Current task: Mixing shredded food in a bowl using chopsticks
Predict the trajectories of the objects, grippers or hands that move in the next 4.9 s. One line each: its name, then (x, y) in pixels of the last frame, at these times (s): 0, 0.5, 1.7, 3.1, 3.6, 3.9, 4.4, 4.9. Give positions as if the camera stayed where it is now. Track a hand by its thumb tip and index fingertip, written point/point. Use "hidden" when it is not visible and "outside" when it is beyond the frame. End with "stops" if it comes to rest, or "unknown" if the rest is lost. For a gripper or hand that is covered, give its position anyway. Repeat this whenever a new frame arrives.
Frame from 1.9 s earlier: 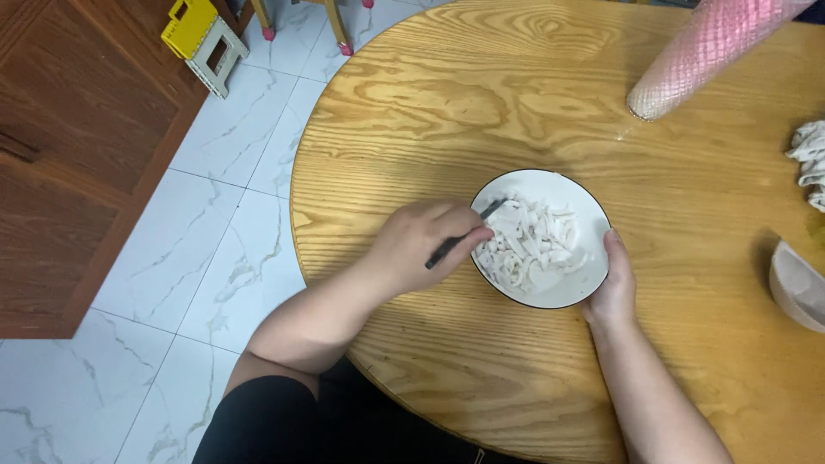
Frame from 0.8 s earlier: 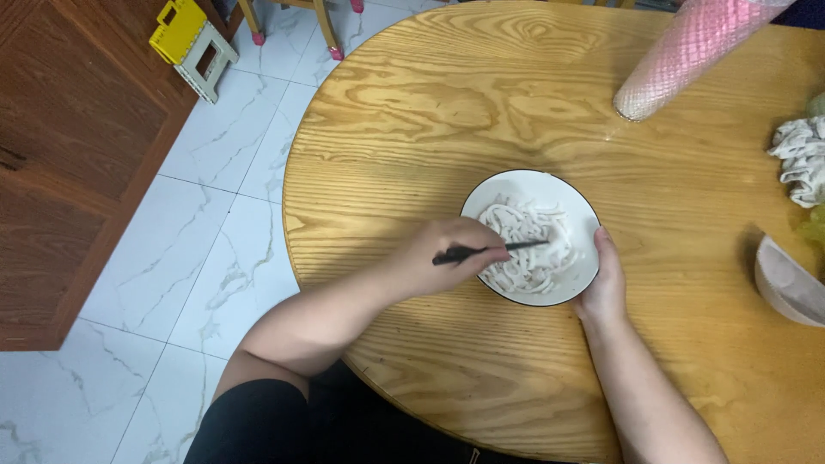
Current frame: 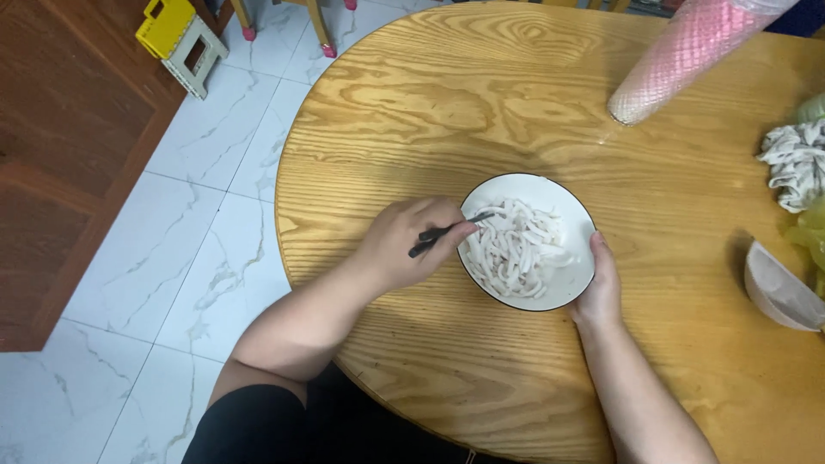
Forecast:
pair of black chopsticks: (451, 232) (472, 264) (485, 255) (450, 231) (473, 228) (448, 224) (492, 266) (438, 218)
white shredded food: (516, 247) (519, 242) (544, 240) (531, 243) stops
left hand: (469, 227)/(459, 231) (488, 248)/(475, 260) (498, 254)/(494, 256) (463, 206)/(452, 222) (482, 220)/(478, 224) (460, 213)/(453, 220) (507, 260)/(499, 263) (448, 210)/(444, 212)

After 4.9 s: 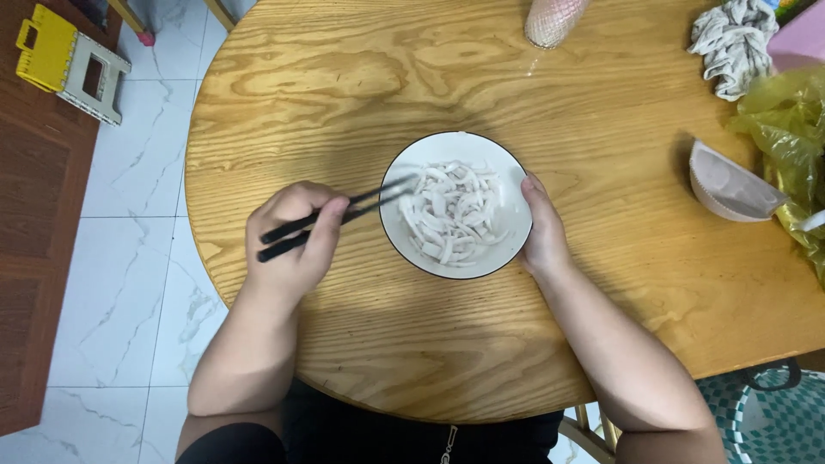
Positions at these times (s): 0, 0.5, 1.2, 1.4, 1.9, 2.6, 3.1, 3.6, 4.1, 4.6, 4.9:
pair of black chopsticks: (339, 214) (385, 221) (395, 237) (404, 257) (361, 245) (378, 193) (384, 222) (363, 209) (397, 197) (384, 209) (361, 201)
left hand: (348, 202)/(344, 205) (401, 202)/(400, 207) (401, 223)/(396, 231) (415, 247)/(406, 253) (383, 229)/(370, 243) (389, 189)/(383, 188) (400, 207)/(393, 213) (388, 206)/(381, 205) (406, 180)/(404, 187) (401, 208)/(396, 205) (375, 193)/(369, 198)

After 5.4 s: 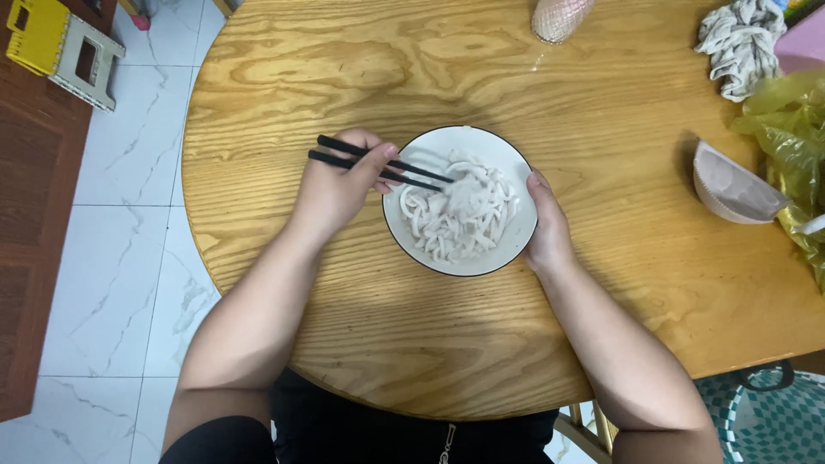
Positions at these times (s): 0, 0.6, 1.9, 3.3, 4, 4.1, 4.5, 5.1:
pair of black chopsticks: (380, 168) (353, 178) (400, 188) (434, 238) (409, 223) (389, 249) (392, 226) (396, 254)
left hand: (391, 148)/(392, 158) (363, 156)/(357, 169) (411, 187)/(413, 177) (444, 247)/(448, 241) (420, 223)/(423, 217) (404, 242)/(404, 244) (412, 226)/(411, 226) (420, 242)/(412, 249)

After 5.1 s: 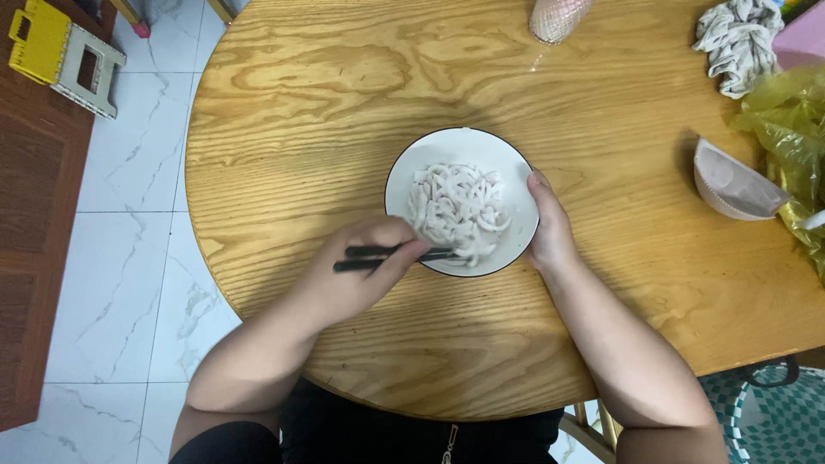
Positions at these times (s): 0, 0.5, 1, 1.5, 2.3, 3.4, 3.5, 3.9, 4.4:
pair of black chopsticks: (398, 256) (369, 233) (395, 230) (423, 232) (386, 223) (415, 250) (417, 245) (338, 226) (393, 248)
left hand: (422, 244)/(414, 252) (396, 224)/(392, 228) (419, 228)/(418, 229) (439, 241)/(437, 240) (409, 223)/(402, 222) (428, 253)/(431, 247) (432, 254)/(438, 247) (357, 216)/(360, 216) (409, 235)/(407, 245)

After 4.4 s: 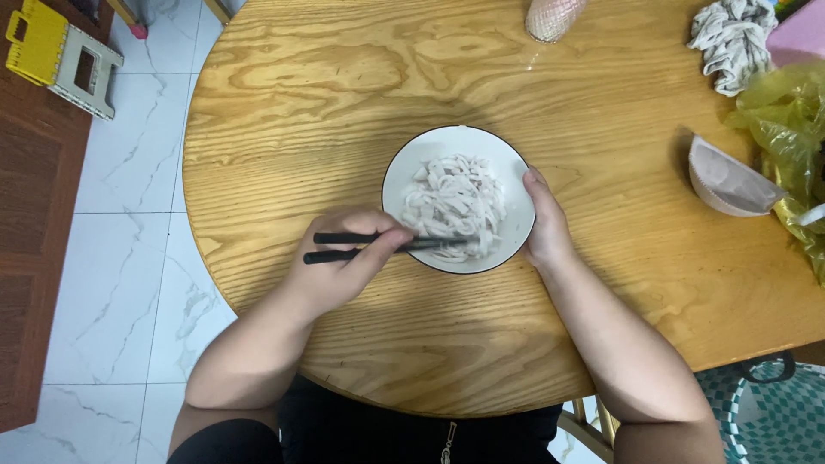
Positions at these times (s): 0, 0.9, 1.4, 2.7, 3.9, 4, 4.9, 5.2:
pair of black chopsticks: (391, 244) (379, 233) (422, 242) (408, 218) (395, 225) (372, 224) (422, 246) (375, 220)
left hand: (406, 231)/(405, 241) (393, 228)/(394, 235) (438, 260)/(441, 250) (422, 232)/(425, 222) (412, 235)/(414, 231) (397, 231)/(396, 229) (440, 255)/(442, 250) (396, 218)/(395, 220)

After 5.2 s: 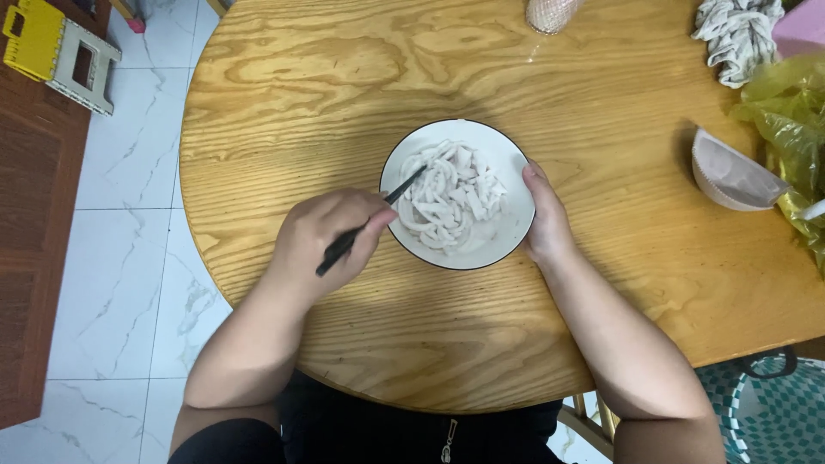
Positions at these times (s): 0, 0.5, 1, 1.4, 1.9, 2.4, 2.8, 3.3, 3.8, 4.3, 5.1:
pair of black chopsticks: (371, 218) (421, 236) (344, 187) (415, 199) (377, 255) (358, 218) (391, 234) (335, 205) (379, 209) (342, 193) (381, 223)
left hand: (392, 216)/(391, 217) (439, 233)/(440, 232) (346, 174)/(348, 183) (431, 193)/(429, 193) (395, 256)/(393, 261) (383, 213)/(377, 213) (413, 220)/(410, 231) (344, 183)/(346, 193) (386, 192)/(385, 200) (351, 172)/(350, 185) (401, 208)/(398, 215)

